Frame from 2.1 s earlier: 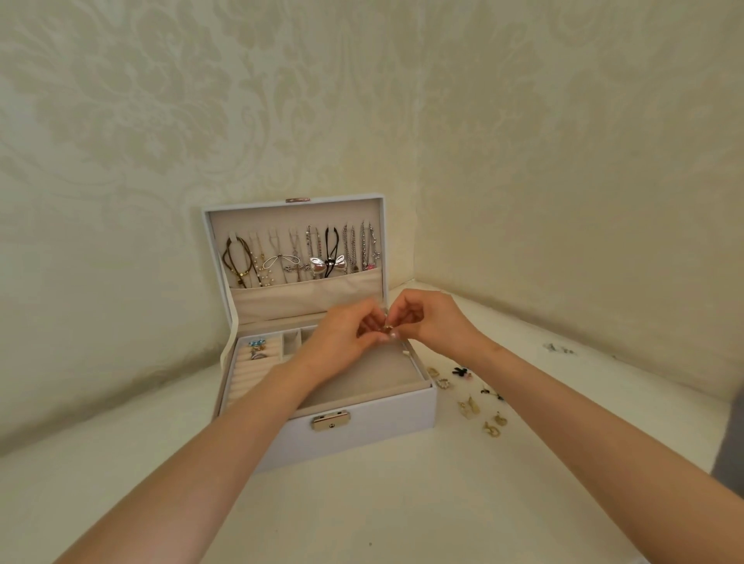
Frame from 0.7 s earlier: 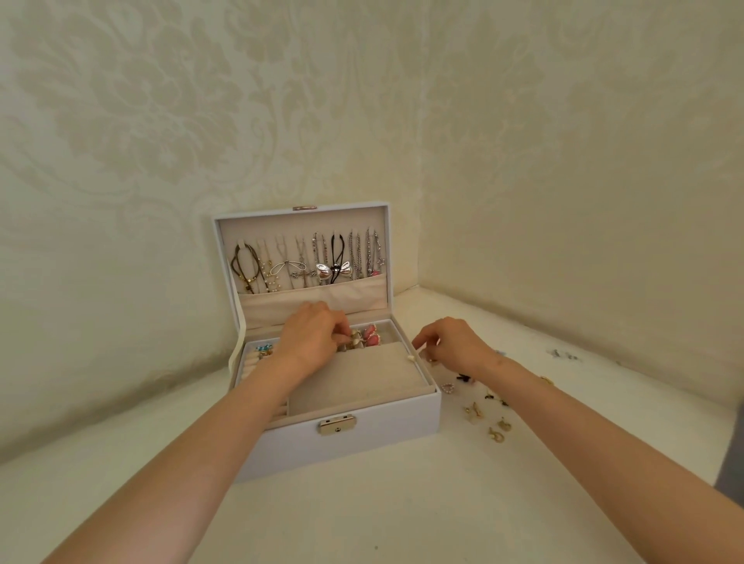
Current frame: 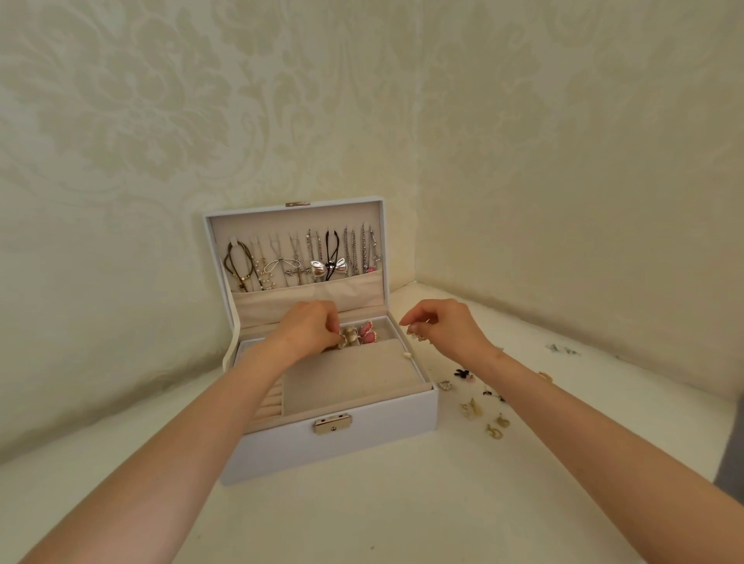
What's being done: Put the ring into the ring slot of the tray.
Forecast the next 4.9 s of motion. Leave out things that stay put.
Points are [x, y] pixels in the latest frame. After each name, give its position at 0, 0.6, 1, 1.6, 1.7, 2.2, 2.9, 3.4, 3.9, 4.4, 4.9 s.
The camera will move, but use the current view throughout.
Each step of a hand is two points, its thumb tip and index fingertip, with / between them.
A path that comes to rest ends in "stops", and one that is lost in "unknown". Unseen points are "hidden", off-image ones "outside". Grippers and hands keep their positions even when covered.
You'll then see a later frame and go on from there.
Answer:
thin pale metal ring: [413, 334] [414, 334] [415, 334] [414, 329] [410, 323] [394, 328] [355, 317] [314, 337] [313, 344] hidden hidden
silver jeweled ring: [445, 385] [445, 385] [445, 385] [445, 385] [445, 385] [445, 385] [445, 385] [442, 379] [423, 350] [400, 320] [382, 330]
left hand: [338, 337]/[337, 329] [335, 332]/[338, 324] [334, 331]/[335, 327] [341, 328]/[344, 326] [351, 322]/[357, 315] [391, 328]/[387, 323] [358, 315]/[352, 311] [317, 333]/[316, 325] [326, 325]/[327, 320] [355, 319]/[356, 307] [383, 337]/[385, 321]
right hand: [413, 328]/[403, 326] [414, 329]/[404, 327] [413, 330]/[404, 328] [415, 328]/[406, 318] [412, 324]/[403, 307] [395, 331]/[387, 306] [443, 393]/[440, 378] [444, 377]/[427, 373] [421, 347]/[418, 340] [400, 318]/[401, 305] [378, 331]/[388, 318]

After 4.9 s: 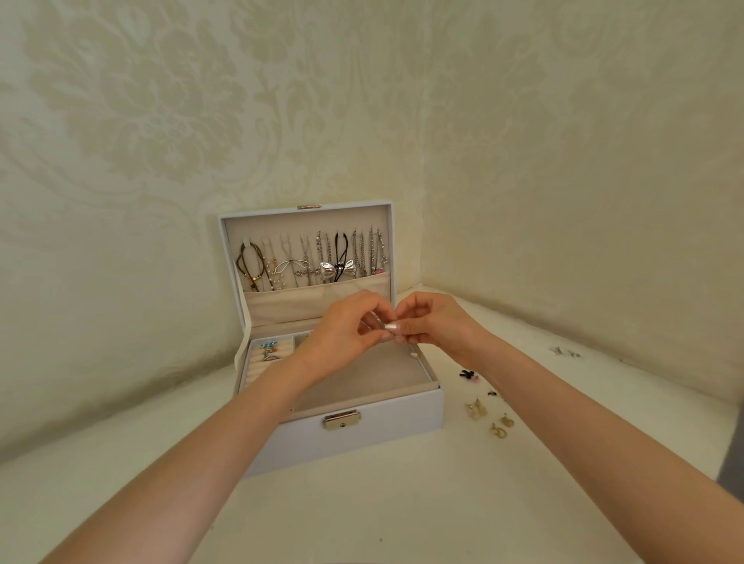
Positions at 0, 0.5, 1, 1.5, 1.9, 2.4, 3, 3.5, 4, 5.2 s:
silver jeweled ring: [389, 330] [374, 322] [321, 331] [325, 333] [325, 335] [320, 343] stops
black bow ring: [476, 367] [476, 367] [476, 367] [476, 367] [476, 367] [476, 367] [481, 365] [459, 337] [371, 319] [303, 342]
black and pink bow ring: [468, 374] [468, 374] [468, 374] [468, 374] [468, 374] [468, 374] [468, 374] [468, 374] [462, 364] [355, 331]
left hand: [391, 337]/[392, 322] [376, 328]/[378, 320] [320, 334]/[321, 330] [321, 336]/[323, 333] [321, 335]/[320, 335] [406, 342]/[408, 335] [466, 354]/[465, 336] [459, 338]/[453, 334] [375, 305]/[376, 308] [308, 331]/[310, 327]
right hand: [386, 331]/[396, 318] [383, 334]/[384, 315] [327, 337]/[324, 327] [328, 338]/[325, 325] [336, 334]/[327, 324] [459, 343]/[458, 335] [475, 357]/[480, 354] [463, 364]/[466, 355] [455, 360]/[456, 356] [345, 325]/[344, 318]

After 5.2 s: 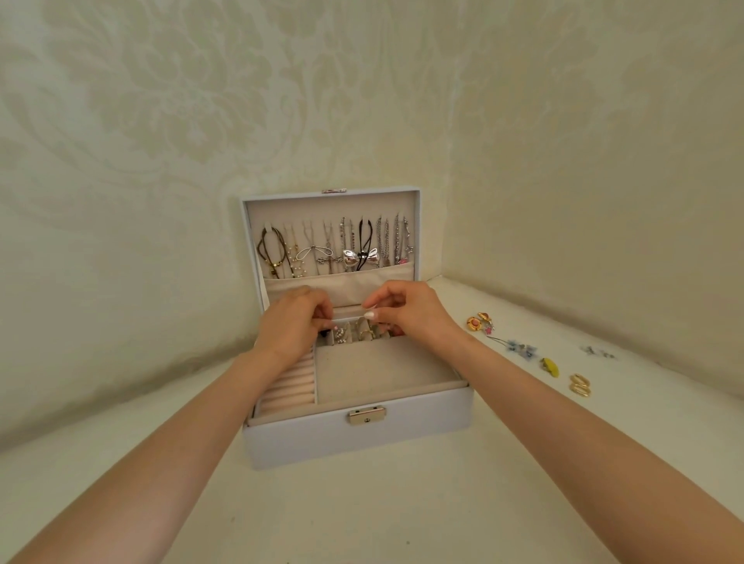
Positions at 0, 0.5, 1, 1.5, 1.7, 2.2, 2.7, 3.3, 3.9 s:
black and pink bow ring: [379, 323] [378, 324] [377, 324] [379, 325] [381, 325] [383, 326] [377, 326] [357, 316] [327, 307]
left hand: [329, 321]/[330, 317] [322, 316]/[328, 316] [331, 309]/[323, 309] [330, 306]/[318, 303] [326, 305]/[314, 302] [332, 315]/[333, 320] [327, 308]/[335, 307] [354, 314]/[355, 300] [325, 308]/[320, 301]
right hand: [368, 316]/[366, 309] [363, 312]/[363, 305] [362, 311]/[360, 305] [368, 312]/[365, 308] [367, 312]/[366, 307] [368, 315]/[367, 308] [368, 317]/[369, 308] [359, 311]/[360, 292] [341, 318]/[338, 297]

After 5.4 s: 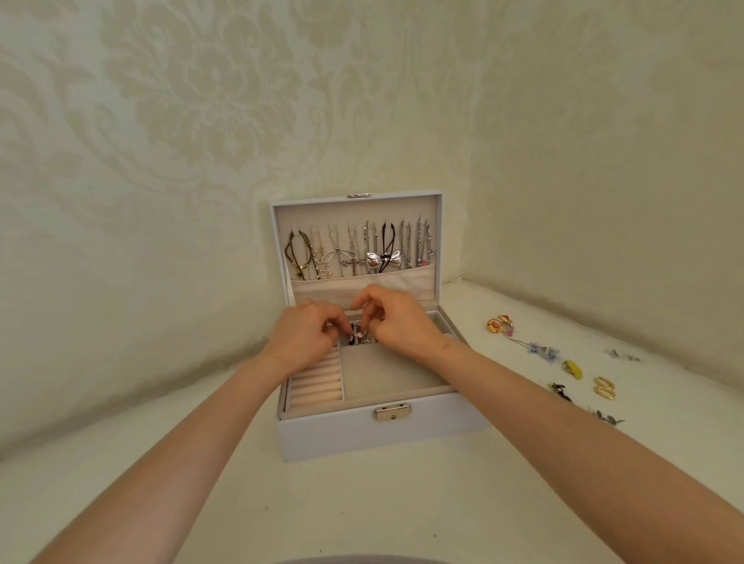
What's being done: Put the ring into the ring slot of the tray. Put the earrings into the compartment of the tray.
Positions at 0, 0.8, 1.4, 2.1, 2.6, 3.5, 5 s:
beige tray cover: [395, 371] [395, 371] [395, 371] [395, 371] [395, 371] [407, 357] [271, 382]
pale gold earring pair: hidden [527, 409] [527, 409] [527, 409] [527, 409] [527, 409] [512, 386]
left hand: [331, 329]/[351, 333] [428, 332]/[435, 326] [458, 327]/[467, 323] [466, 353]/[462, 351] [463, 336]/[460, 336] [405, 426]/[427, 368] [472, 364]/[459, 363]
right hand: [376, 322]/[354, 310] [463, 311]/[451, 304] [509, 332]/[501, 330] [477, 324]/[472, 325] [467, 332]/[459, 331] [474, 331]/[460, 308] [503, 389]/[506, 384]

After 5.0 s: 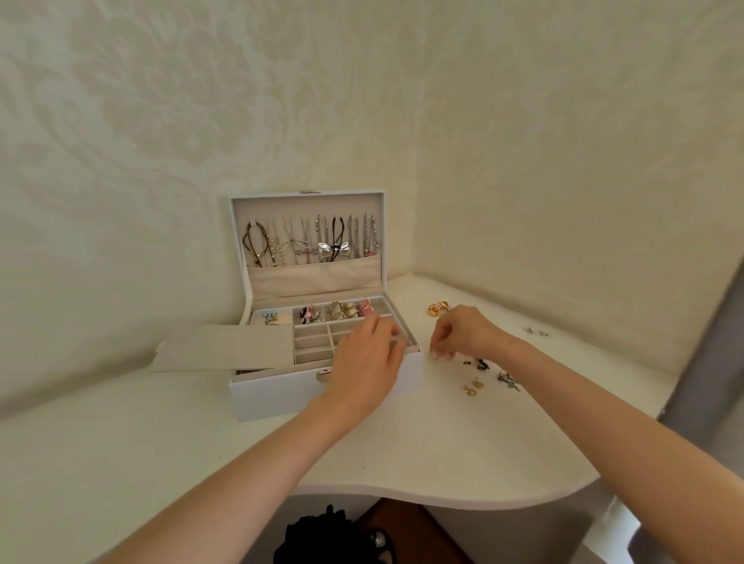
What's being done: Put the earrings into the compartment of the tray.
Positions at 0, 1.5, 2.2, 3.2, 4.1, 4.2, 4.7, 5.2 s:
pale gold earring pair: [439, 355] [374, 325] stops
small gold earring: [470, 390] hidden [354, 313] [336, 329] stops
small gold earring: [477, 384] hidden [383, 309] hidden hidden hidden hidden hidden
black earring: [482, 366] [482, 366] [482, 366] [482, 366] [482, 366] [482, 366] [476, 361] [408, 317]
black earring: [479, 357] [479, 357] [479, 357] [479, 357] [481, 358] [480, 358] [483, 354] [430, 320]
left hand: [402, 334]/[394, 336] [465, 401]/[462, 388] [357, 308]/[354, 298] [436, 333]/[435, 319] [459, 347]/[458, 334] [459, 349]/[459, 335] [462, 351]/[458, 336] [399, 313]/[395, 313]
right hand: [434, 359]/[436, 355] [480, 392]/[475, 375] [385, 317]/[379, 305] [437, 327]/[437, 318] [478, 353]/[481, 352] [480, 354]/[480, 353] [478, 355]/[485, 353] [433, 316]/[442, 314]

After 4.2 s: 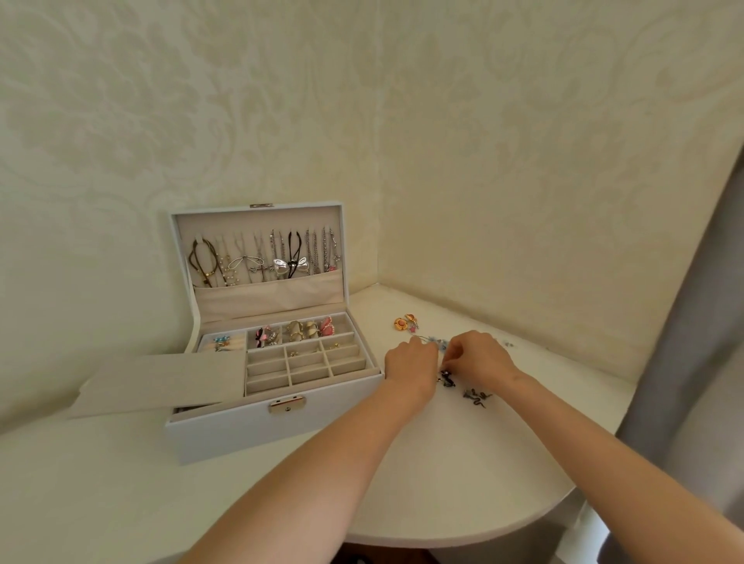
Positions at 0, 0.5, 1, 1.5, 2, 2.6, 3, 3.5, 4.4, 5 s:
black earring: [448, 381] [441, 378] [368, 336] [271, 351] [269, 357] [269, 357] [269, 357] [269, 357] [269, 357] hidden
black earring: [446, 373] [448, 369] [391, 338] [289, 345] [266, 352] hidden hidden hidden hidden hidden
dark silver earring: [473, 395] [473, 395] [473, 395] [473, 395] [473, 395] [473, 395] [473, 395] [473, 395] [390, 357] [276, 368]
dark silver earring: [481, 399] [481, 399] [481, 399] [481, 399] [481, 399] [481, 399] [481, 399] [481, 399] [403, 351] [286, 352]
left hand: [425, 365]/[424, 351] [428, 368]/[423, 352] [359, 332]/[354, 334] [262, 352]/[257, 347] [245, 352]/[251, 344] [243, 338]/[259, 337] [262, 333]/[279, 331] [453, 389]/[454, 371] [397, 344]/[390, 343] [268, 369]/[266, 364]
right hand: [447, 369]/[446, 368] [444, 371]/[450, 368] [395, 333]/[404, 331] [295, 337]/[300, 332] [275, 349]/[270, 345] [308, 333]/[280, 338] [381, 323]/[370, 324] [476, 393]/[470, 385] [399, 346]/[402, 348] [286, 342]/[287, 341]

